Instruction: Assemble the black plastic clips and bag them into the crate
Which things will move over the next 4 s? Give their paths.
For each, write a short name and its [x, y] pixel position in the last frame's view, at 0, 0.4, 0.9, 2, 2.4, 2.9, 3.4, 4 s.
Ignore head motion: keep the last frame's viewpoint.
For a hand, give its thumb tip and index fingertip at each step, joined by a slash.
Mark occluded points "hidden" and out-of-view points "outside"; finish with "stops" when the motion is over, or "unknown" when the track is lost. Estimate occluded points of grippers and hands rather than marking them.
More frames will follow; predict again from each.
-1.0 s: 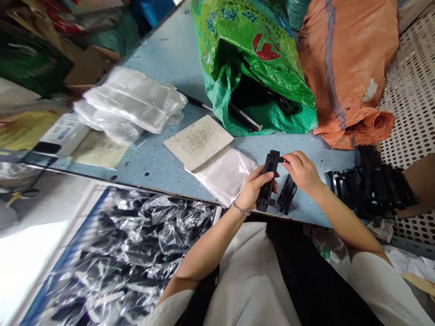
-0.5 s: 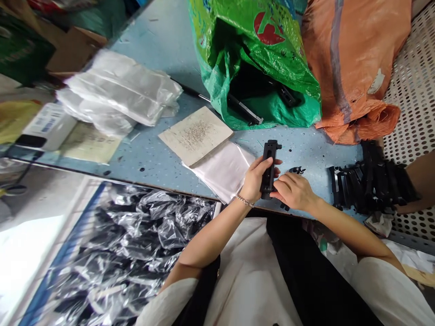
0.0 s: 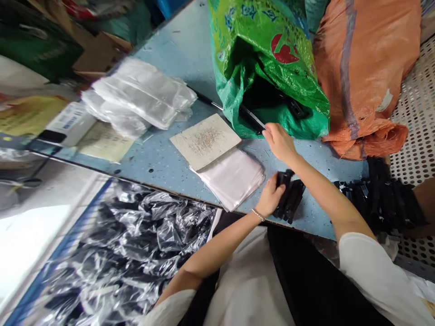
black plastic clip: [282, 193] [302, 197] stops
black plastic clip: [255, 120] [259, 146] [275, 183] [294, 189] stops
black plastic clip: [296, 108] [296, 108] [296, 108] [296, 125] [280, 175] [268, 182] [278, 192] [286, 190]
left hand: [281, 183]/[281, 173] [255, 156]/[260, 148] [283, 176]/[278, 181] [278, 173]/[275, 161] [280, 170]/[281, 166] [263, 163]/[272, 174] [272, 185]/[270, 169] [279, 163]/[271, 148]
right hand: [264, 134]/[263, 133] [271, 149]/[269, 161] [283, 159]/[281, 166] [299, 127]/[294, 133] [292, 176]/[291, 169] [272, 207]/[277, 201] [275, 110]/[274, 108] [294, 162]/[294, 158]

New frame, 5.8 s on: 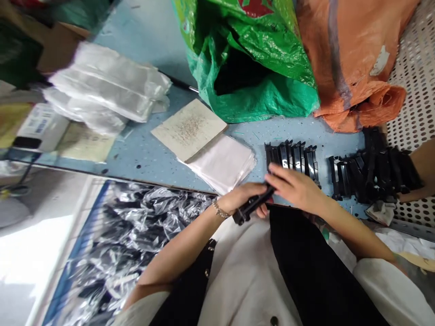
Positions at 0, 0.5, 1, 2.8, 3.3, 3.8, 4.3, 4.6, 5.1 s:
black plastic clip: [273, 156] [273, 156] [273, 156] [273, 156] [273, 156] [273, 156] [251, 177] [254, 177] [174, 194]
black plastic clip: [254, 204] [274, 168] [241, 176] hidden hidden hidden hidden hidden hidden
clear plastic bag: hidden hidden hidden hidden hidden hidden [232, 162] [230, 164] [226, 171]
left hand: [265, 179]/[269, 198] [232, 166]/[226, 170] [214, 168]/[221, 153] unknown
right hand: [280, 186]/[272, 178] [280, 178]/[274, 186] [247, 187]/[243, 196] [217, 208]/[218, 202] [215, 212]/[217, 208] [274, 171]/[277, 168] [275, 177]/[282, 174] [277, 171]/[281, 169] [231, 180]/[236, 181]

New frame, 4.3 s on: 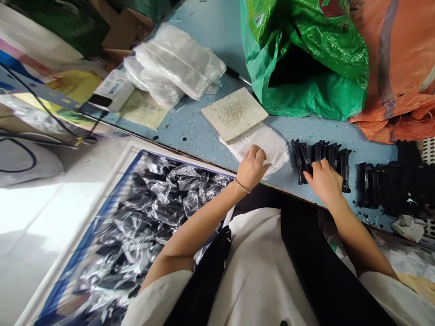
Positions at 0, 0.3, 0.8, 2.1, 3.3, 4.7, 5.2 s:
black plastic clip: [317, 154] [317, 154] [317, 154] [317, 154] [317, 154] [292, 163] [297, 159]
black plastic clip: [300, 161] [305, 161] [276, 152] [281, 164] [174, 202] hidden hidden
clear plastic bag: [267, 150] [266, 152] [264, 156] [280, 159] [173, 201] hidden hidden
left hand: [268, 165]/[267, 162] [265, 163]/[264, 168] [266, 160]/[263, 166] [271, 197]/[285, 183] [200, 210]/[198, 210] [263, 152]/[263, 150] [262, 150]/[263, 147]
right hand: [306, 172]/[312, 170] [310, 166]/[313, 165] [276, 162]/[275, 166] [282, 177]/[284, 177] [253, 188]/[253, 189] [304, 175]/[303, 183] [306, 169]/[302, 178]

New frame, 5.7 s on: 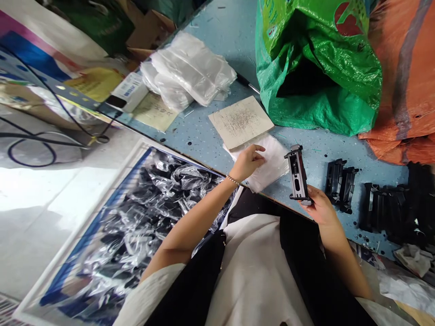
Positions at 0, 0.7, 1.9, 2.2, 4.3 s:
black plastic clip: [298, 175] [291, 181] [293, 180] [275, 176] hidden
left hand: [263, 162]/[264, 152] [265, 159]/[260, 149] [252, 159]/[261, 152] [257, 166]/[271, 153] unknown
right hand: [306, 187]/[301, 196] [303, 192]/[300, 202] [298, 188]/[299, 198] [283, 179]/[284, 186] [278, 189]/[276, 185]

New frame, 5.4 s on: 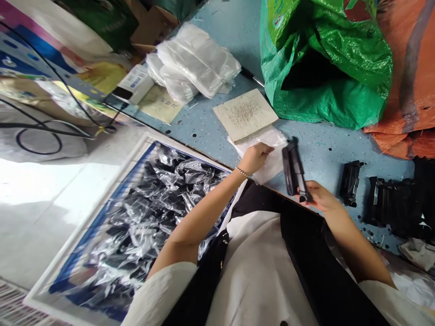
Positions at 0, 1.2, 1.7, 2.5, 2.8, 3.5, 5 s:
black plastic clip: [295, 169] [105, 221] hidden hidden hidden hidden hidden
black plastic clip: [351, 183] [351, 183] [351, 183] [351, 183] [329, 184] [309, 165] [275, 148]
clear plastic bag: [269, 154] [98, 223] hidden hidden hidden hidden hidden
clear plastic bag: hidden [266, 150] [266, 150] [266, 150] [272, 154] [275, 154] [280, 148]
left hand: [264, 154]/[272, 152] [139, 217]/[147, 216] unknown
right hand: [298, 189]/[299, 194] [266, 176]/[267, 172] [277, 176]/[279, 170] [353, 172]/[344, 160] [341, 175]/[333, 171] [313, 178]/[310, 178] [282, 171]/[280, 176]

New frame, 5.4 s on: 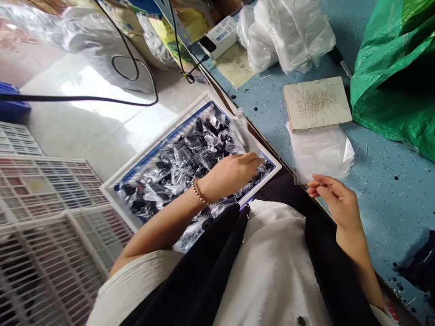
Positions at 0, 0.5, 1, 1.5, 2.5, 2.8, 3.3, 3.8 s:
black plastic clip: [240, 138] [237, 171] hidden hidden hidden hidden hidden hidden
clear plastic bag: [241, 135] [237, 169] hidden hidden hidden hidden hidden hidden
left hand: [256, 172]/[265, 165] [243, 191]/[244, 189] [243, 177]/[233, 168] [211, 156]/[206, 153] [141, 179]/[133, 183] unknown
right hand: [316, 188]/[312, 177] [316, 183]/[314, 179] [276, 165]/[273, 161] [239, 120]/[235, 111] [244, 120]/[247, 118] stops

